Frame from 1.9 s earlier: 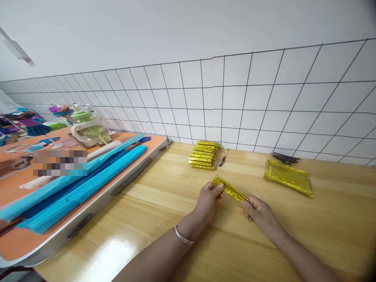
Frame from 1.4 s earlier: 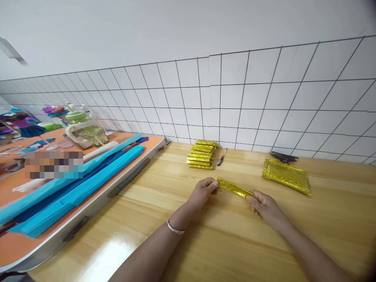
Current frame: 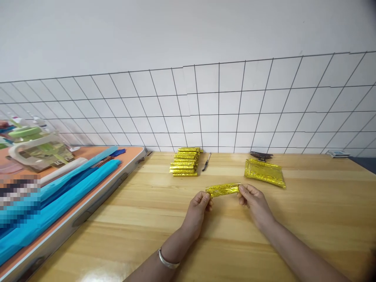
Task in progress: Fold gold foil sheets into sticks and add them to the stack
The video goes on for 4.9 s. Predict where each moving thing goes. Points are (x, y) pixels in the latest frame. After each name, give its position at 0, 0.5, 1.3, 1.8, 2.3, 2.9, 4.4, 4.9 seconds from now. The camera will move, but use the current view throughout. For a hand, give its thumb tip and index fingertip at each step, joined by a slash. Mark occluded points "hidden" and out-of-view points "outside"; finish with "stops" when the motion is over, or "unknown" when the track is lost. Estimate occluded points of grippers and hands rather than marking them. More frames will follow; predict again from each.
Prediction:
left hand: (209, 195)/(210, 202) (208, 195)/(207, 194) (207, 195)/(210, 192) (207, 197)/(210, 197) (208, 196)/(210, 197) (208, 199)/(210, 199) (207, 202)/(208, 203) (207, 201)/(209, 203)
right hand: (241, 188)/(239, 196) (237, 194)/(241, 200) (237, 194)/(232, 183) (237, 196)/(232, 193) (236, 196)/(232, 195) (236, 196)/(233, 199) (236, 201)/(234, 198) (236, 200)/(233, 197)

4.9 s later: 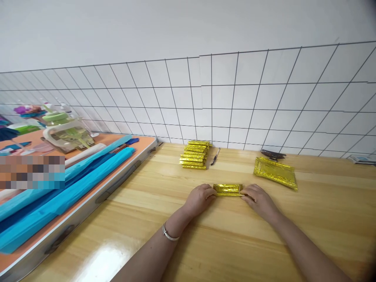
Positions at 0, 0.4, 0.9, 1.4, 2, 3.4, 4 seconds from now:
folded gold foil sheet: (227, 190) (228, 189) (229, 191) (229, 191) (229, 191) (229, 192) (231, 207)
left hand: (215, 195)/(217, 197) (214, 194)/(217, 195) (215, 194)/(217, 195) (214, 190)/(215, 192) (215, 191)/(216, 191) (226, 217)/(228, 201) (233, 209)/(232, 203)
right hand: (244, 197)/(240, 194) (243, 194)/(241, 196) (243, 194)/(244, 200) (243, 193)/(247, 198) (243, 193)/(247, 194) (243, 214)/(238, 198) (218, 256)/(217, 241)

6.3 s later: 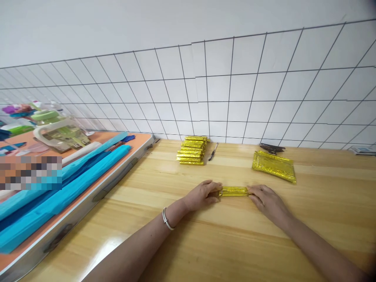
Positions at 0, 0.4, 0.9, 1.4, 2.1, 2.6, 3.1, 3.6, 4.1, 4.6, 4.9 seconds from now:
left hand: (218, 201)/(223, 189) (218, 195)/(223, 193) (221, 193)/(223, 196) (219, 191)/(220, 195) (219, 191)/(219, 193) (221, 195)/(223, 198) (219, 190)/(219, 191) (217, 191)/(219, 189) (218, 191)/(224, 185) (220, 191)/(224, 189) (221, 190)/(225, 188)
right hand: (253, 196)/(247, 189) (254, 196)/(248, 189) (253, 196)/(249, 195) (252, 194)/(251, 197) (251, 193)/(250, 195) (253, 196)/(250, 198) (252, 195)/(252, 198) (250, 193)/(254, 196) (251, 193)/(248, 188) (251, 192)/(249, 191) (250, 190)/(246, 188)

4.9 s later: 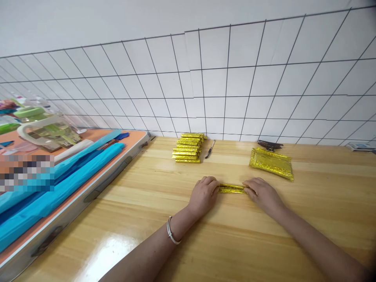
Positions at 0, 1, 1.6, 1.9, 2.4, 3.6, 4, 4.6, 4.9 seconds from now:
left hand: (218, 188)/(221, 186) (220, 184)/(220, 186) (218, 187)/(220, 191) (216, 188)/(221, 193) (218, 188)/(220, 190) (221, 189)/(228, 185) (224, 195)/(229, 189) stops

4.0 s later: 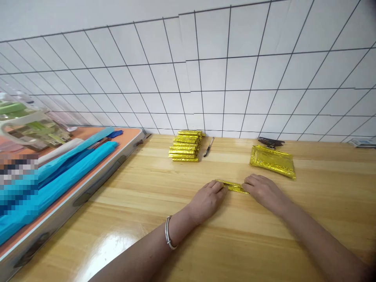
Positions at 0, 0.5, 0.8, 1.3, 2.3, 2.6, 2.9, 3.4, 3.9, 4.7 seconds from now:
folded gold foil sheet: (234, 186) (235, 187) (234, 187) (232, 188) (231, 195) (230, 194) (231, 194) (231, 197) (231, 197) (228, 200)
left hand: (224, 196)/(230, 190) (224, 197)/(231, 189) (224, 195)/(230, 190) (220, 192)/(227, 190) (218, 194)/(217, 196) (218, 190)/(215, 193) (218, 191)/(216, 192) (219, 199)/(217, 200) (217, 198)/(216, 198) (220, 199)/(221, 201)
right hand: (248, 188)/(246, 192) (251, 191)/(242, 189) (248, 192)/(242, 189) (248, 195)/(241, 191) (247, 197)/(246, 199) (246, 193)/(248, 198) (246, 192)/(250, 194) (245, 201)/(247, 199) (246, 197)/(245, 197) (237, 201)/(233, 202)

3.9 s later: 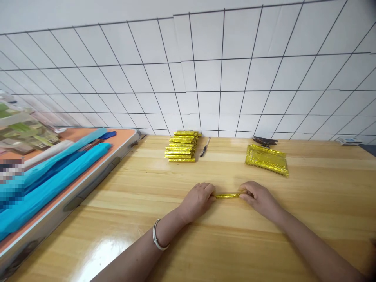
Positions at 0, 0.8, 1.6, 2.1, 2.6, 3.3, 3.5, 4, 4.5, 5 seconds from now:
folded gold foil sheet: (227, 195) (225, 198) (227, 197) (225, 192) (224, 192) (220, 201) (225, 189) (223, 185) (225, 188) (224, 188)
left hand: (214, 197)/(213, 197) (217, 198)/(218, 200) (217, 199)/(219, 200) (213, 194)/(216, 196) (212, 193)/(216, 193) (219, 200)/(218, 215) (222, 196)/(223, 202) (221, 194)/(220, 192) (220, 194)/(218, 195) (218, 193)/(220, 191)
right hand: (242, 195)/(241, 195) (234, 199)/(230, 200) (233, 198)/(234, 203) (238, 194)/(238, 200) (246, 195)/(234, 193) (245, 193)/(232, 187) (236, 183)/(235, 170) (223, 187)/(221, 189) (228, 185)/(229, 189) (227, 188)/(225, 190)

